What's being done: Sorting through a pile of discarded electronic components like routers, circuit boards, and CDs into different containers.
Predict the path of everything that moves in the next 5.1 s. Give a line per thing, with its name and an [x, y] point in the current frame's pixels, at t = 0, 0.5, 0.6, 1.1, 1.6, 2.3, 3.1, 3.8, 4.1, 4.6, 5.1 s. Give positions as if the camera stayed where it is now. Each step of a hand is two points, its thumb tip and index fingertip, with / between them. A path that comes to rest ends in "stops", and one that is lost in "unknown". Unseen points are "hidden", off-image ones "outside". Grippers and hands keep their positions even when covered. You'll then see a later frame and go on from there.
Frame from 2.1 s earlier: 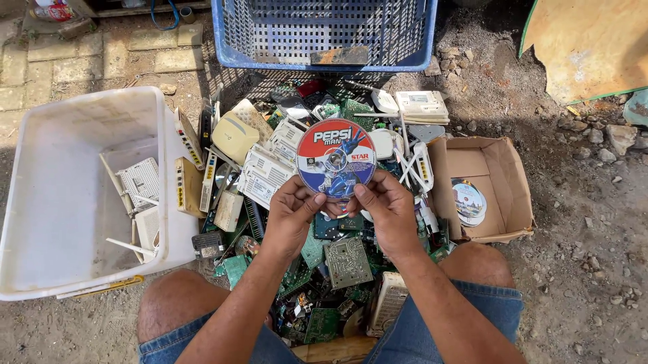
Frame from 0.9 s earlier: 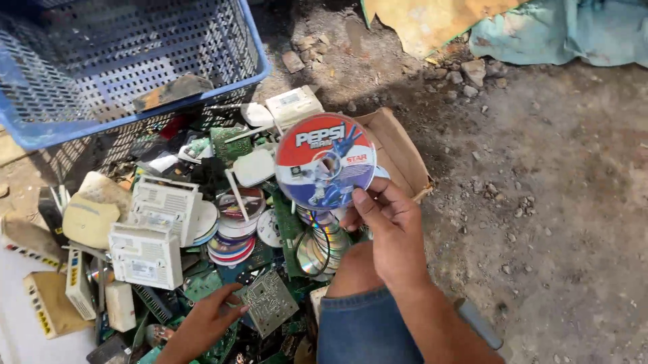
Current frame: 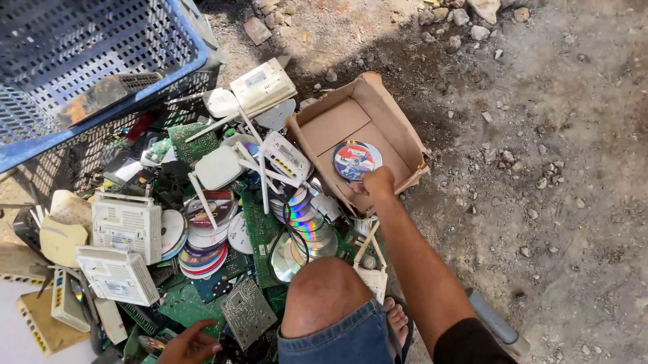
white router with antennas: [116, 275] [116, 275] [116, 275] [116, 275] [119, 274] [62, 301] [91, 267] [84, 270] [84, 269] [85, 291] [36, 312]
left hand: [219, 345]/[217, 321] [134, 318]/[139, 299] [98, 324]/[105, 305] outside outside outside/[26, 324] outside outside outside outside outside
right hand: [363, 177]/[365, 173] [204, 208]/[200, 190] [189, 237]/[184, 224] [199, 276]/[184, 265] [122, 287]/[119, 243] outside [134, 280]/[143, 248] [151, 278]/[135, 241] [155, 277]/[139, 239] [127, 306]/[122, 248] [75, 351]/[75, 329]

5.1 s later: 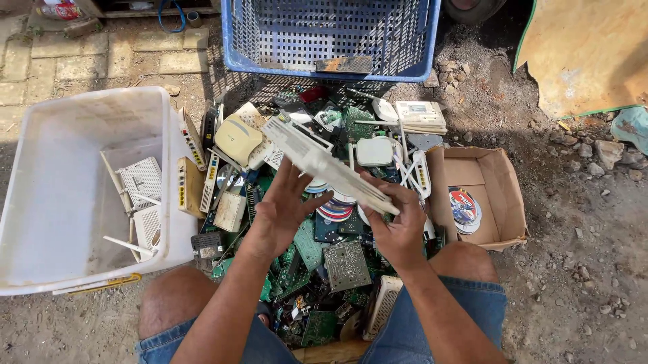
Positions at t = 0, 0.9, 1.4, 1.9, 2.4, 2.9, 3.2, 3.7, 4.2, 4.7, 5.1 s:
white router with antennas: [329, 167] [317, 211] [349, 180] [332, 165] [327, 166] [329, 167] [329, 166] [331, 165] [329, 165] [268, 159] [132, 193]
left hand: [268, 213]/[292, 153] [276, 223]/[287, 188] [248, 173]/[296, 155] [294, 193]/[286, 151] [287, 190]/[272, 141] [288, 191]/[270, 141] [288, 192]/[270, 142] [289, 192]/[269, 142] [287, 191]/[269, 142] [195, 184]/[175, 152] [98, 203]/[87, 189]
right hand: [359, 201]/[383, 186] [404, 186]/[401, 155] [376, 206]/[370, 176] [389, 192]/[384, 176] [383, 200]/[374, 182] [381, 201]/[375, 176] [380, 202]/[374, 176] [382, 199]/[376, 174] [381, 201]/[376, 177] [317, 192]/[313, 168] [174, 202]/[166, 190]

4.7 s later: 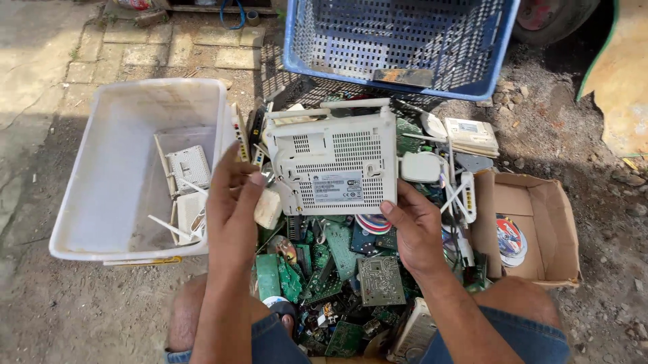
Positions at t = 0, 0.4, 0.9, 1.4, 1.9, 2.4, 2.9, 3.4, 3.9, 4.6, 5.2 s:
white router with antennas: [334, 164] [194, 178] [180, 203] stops
white router with antennas: [343, 158] [343, 158] [343, 158] [343, 158] [343, 158] [358, 146] [406, 205] [377, 207] [384, 203] stops
left hand: [267, 181]/[251, 147] [175, 187]/[167, 172] [288, 205]/[305, 198] [318, 224]/[320, 201] [353, 245]/[353, 221] [351, 237]/[343, 211] [349, 233]/[350, 224] [322, 233]/[329, 227] [326, 238]/[334, 226] stops
right hand: [381, 204]/[378, 179] [227, 191]/[222, 179] [185, 204]/[193, 186] [221, 197]/[219, 183] [364, 173]/[382, 170] [380, 165]/[383, 158] [449, 222]/[453, 195] [409, 250]/[426, 198] [417, 249]/[440, 198] [417, 247]/[439, 196] [418, 248]/[433, 205]

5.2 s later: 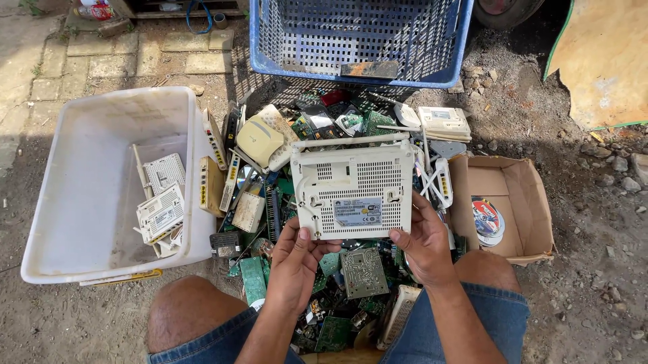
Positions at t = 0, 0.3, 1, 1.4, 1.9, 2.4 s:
white router with antennas: [353, 190] [353, 191] [352, 192] [351, 196] [324, 208] [263, 205]
left hand: [304, 231]/[312, 217] [305, 232]/[312, 219] [304, 232]/[310, 216] [324, 241]/[299, 201] [288, 247]/[289, 220] [236, 258]/[206, 233]
right hand: [392, 233]/[405, 190] [395, 232]/[405, 190] [397, 233]/[405, 189] [382, 239]/[400, 205] [337, 271]/[342, 259] [330, 213]/[329, 194]

